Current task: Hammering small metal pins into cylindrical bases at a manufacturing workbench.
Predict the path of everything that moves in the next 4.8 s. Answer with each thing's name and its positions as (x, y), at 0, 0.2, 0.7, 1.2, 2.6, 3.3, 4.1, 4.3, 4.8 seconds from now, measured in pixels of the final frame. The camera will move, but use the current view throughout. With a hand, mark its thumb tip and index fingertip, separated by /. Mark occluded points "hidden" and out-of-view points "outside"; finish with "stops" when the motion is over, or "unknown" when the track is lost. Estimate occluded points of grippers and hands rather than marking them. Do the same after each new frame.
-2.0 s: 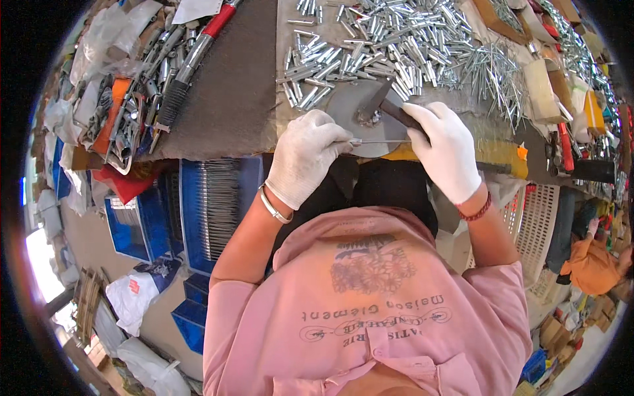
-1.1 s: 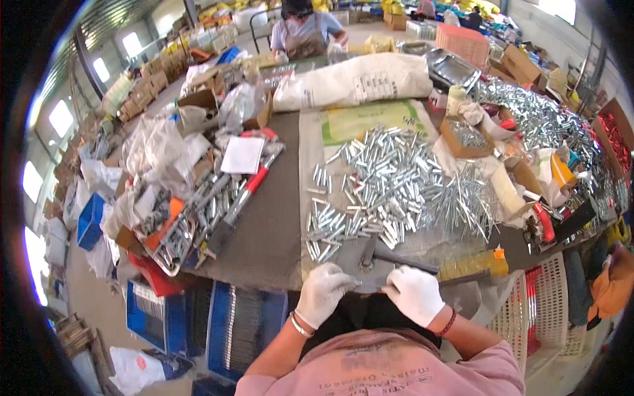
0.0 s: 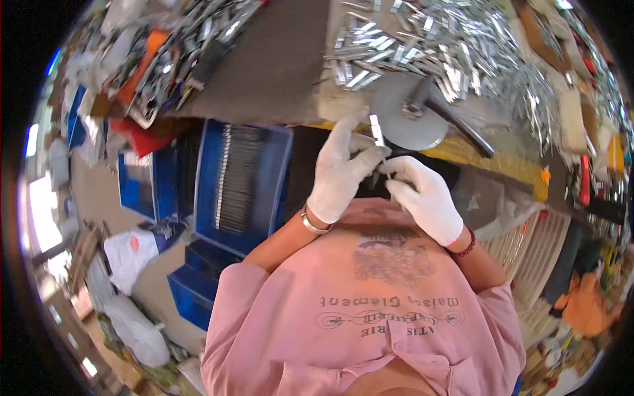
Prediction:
metal cylinder with thin rod attached: (379, 141) (324, 133) (241, 139) hidden hidden hidden hidden hidden hidden
silver cylindrical base: hidden hidden hidden hidden hidden (394, 117) (388, 125) (391, 127) (391, 130)
thin metal rod: hidden hidden hidden hidden (531, 113) (428, 127) (413, 133) stops
left hand: (381, 152)/(365, 115) (325, 142)/(304, 114) (242, 142)/(232, 141) (214, 134)/(209, 136) (395, 126)/(408, 123) (390, 127)/(388, 119) (384, 133)/(386, 123) (384, 132)/(386, 123) (384, 134)/(388, 128)
right hand: (390, 184)/(384, 169) (429, 157)/(422, 123) (444, 138)/(434, 110) (434, 147)/(423, 119) (527, 116)/(529, 117) (442, 133)/(443, 134) (430, 142)/(429, 139) (430, 142)/(427, 139) (482, 120)/(481, 114)

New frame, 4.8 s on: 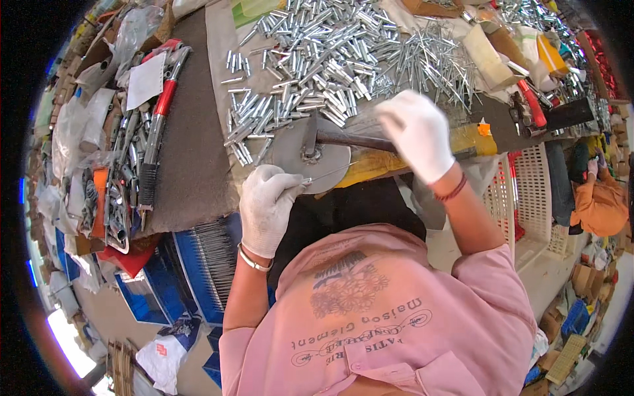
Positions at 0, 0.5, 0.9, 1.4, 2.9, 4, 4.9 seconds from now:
silver cylindrical base: (302, 182) (306, 181) (311, 177) (308, 177) (306, 180) (206, 237) hidden
thin metal rod: (325, 175) (331, 172) (337, 168) (315, 176) (332, 195) (215, 231) hidden
left hand: (299, 188)/(298, 182) (302, 188)/(299, 182) (305, 187)/(302, 181) (308, 186)/(304, 181) (298, 191)/(294, 175) (213, 235)/(206, 238) (255, 157)/(255, 138)
right hand: (383, 121)/(379, 115) (402, 92)/(401, 90) (351, 144)/(346, 141) (327, 175)/(320, 173) (348, 206)/(345, 199) (360, 165)/(343, 150) (350, 183)/(342, 174)

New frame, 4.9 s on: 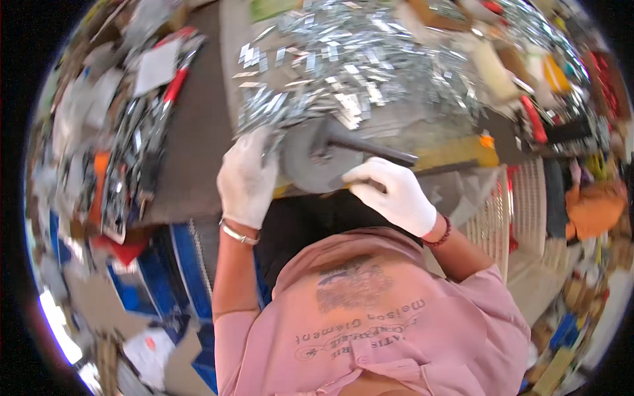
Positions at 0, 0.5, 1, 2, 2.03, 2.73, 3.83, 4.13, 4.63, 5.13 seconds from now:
small hammer with dark handle: (362, 146) (362, 146) (362, 146) (362, 146) (362, 146) (362, 146) (362, 146) (362, 146) (339, 133) (347, 175)
silver cylindrical base: (269, 145) (301, 171) (306, 173) (311, 175) stops
thin metal rod: hidden hidden (431, 116) (333, 172) (333, 173) (329, 174) (341, 170) (328, 175) (341, 171) (347, 169)
left hand: (266, 152)/(268, 132) (293, 177)/(294, 157) (305, 180)/(303, 172) (309, 179)/(307, 172) stops
right hand: (359, 185)/(353, 176) (462, 115)/(461, 111) (444, 114)/(443, 112) (352, 168)/(348, 169) (351, 169)/(347, 170) (344, 167)/(340, 168) (363, 155)/(360, 152) (335, 175)/(333, 173) (365, 156)/(351, 136) (378, 188)/(348, 176)

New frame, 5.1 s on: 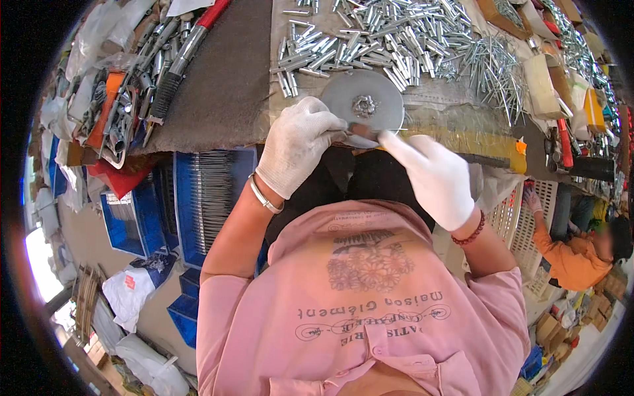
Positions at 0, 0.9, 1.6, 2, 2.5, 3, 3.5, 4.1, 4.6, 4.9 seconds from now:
small hammer with dark handle: (381, 137) (390, 98) stops
silver cylindrical base: (345, 133) (346, 130) (219, 163) (208, 167) hidden hidden hidden hidden hidden hidden
thin metal rod: (381, 132) (361, 161) hidden hidden hidden hidden hidden hidden hidden hidden
silver cylindrical base: hidden hidden hidden hidden hidden (284, 89) (348, 131) stops
thin metal rod: hidden hidden hidden hidden hidden hidden (485, 92) (378, 132) (371, 130) (367, 130)
left hand: (339, 137)/(339, 129) (335, 150)/(329, 121) (229, 169)/(216, 163) (209, 172)/(201, 174) (193, 134)/(187, 129) (274, 104)/(272, 97) (342, 134)/(340, 128) (336, 136)/(338, 129) stops
right hand: (410, 159)/(383, 138) (367, 180)/(364, 169) (408, 134)/(397, 105) (412, 133)/(398, 106) (398, 143)/(385, 120) (428, 156)/(421, 137) (492, 94)/(494, 94) (403, 134)/(400, 134) (392, 134)/(390, 133) (390, 134)/(386, 132)

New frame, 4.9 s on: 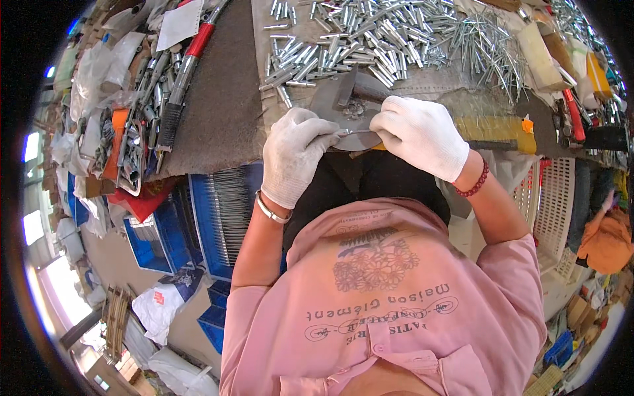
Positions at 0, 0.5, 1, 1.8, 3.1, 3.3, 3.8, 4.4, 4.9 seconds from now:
small hammer with dark handle: (371, 94) (371, 94) (371, 94) (371, 94) (371, 94) (371, 94) (367, 90) (379, 116) (390, 98)
left hand: (333, 138)/(332, 130) (330, 141)/(331, 133) (332, 142)/(331, 133) (334, 141)/(335, 133) (344, 134)/(339, 131) (346, 131)/(344, 127) (330, 139)/(331, 137) (337, 141)/(336, 131) (336, 140)/(335, 131)
right hand: (386, 131)/(381, 130) (388, 122)/(383, 114) (453, 69)/(453, 67) (386, 115)/(385, 111) (364, 126)/(365, 124) (367, 125)/(364, 123) (388, 101)/(379, 82) (405, 140)/(375, 119) (387, 137)/(387, 123)

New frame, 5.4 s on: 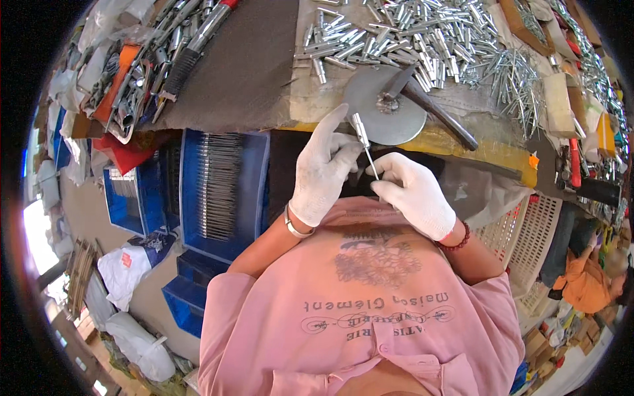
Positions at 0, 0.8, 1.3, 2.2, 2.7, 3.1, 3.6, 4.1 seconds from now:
silver cylindrical base: (361, 130) (215, 160) hidden hidden hidden hidden hidden hidden
silver cylindrical base: hidden hidden hidden (314, 95) (372, 120) (366, 123) (372, 122) (364, 126)
thin metal rod: hidden hidden hidden (518, 114) (461, 121) (397, 129) (390, 125) (398, 128)
left hand: (354, 152)/(342, 114) (215, 167)/(206, 168) (184, 148)/(181, 149) (308, 101)/(297, 68) (365, 126)/(374, 115) (364, 129)/(364, 122) (360, 128)/(364, 119) (356, 128)/(361, 121)
right hand: (374, 187)/(372, 174) (424, 135)/(409, 113) (412, 148)/(400, 128) (515, 122)/(517, 120) (456, 125)/(456, 113) (416, 131)/(418, 132) (408, 130)/(408, 131) (431, 116)/(431, 107)

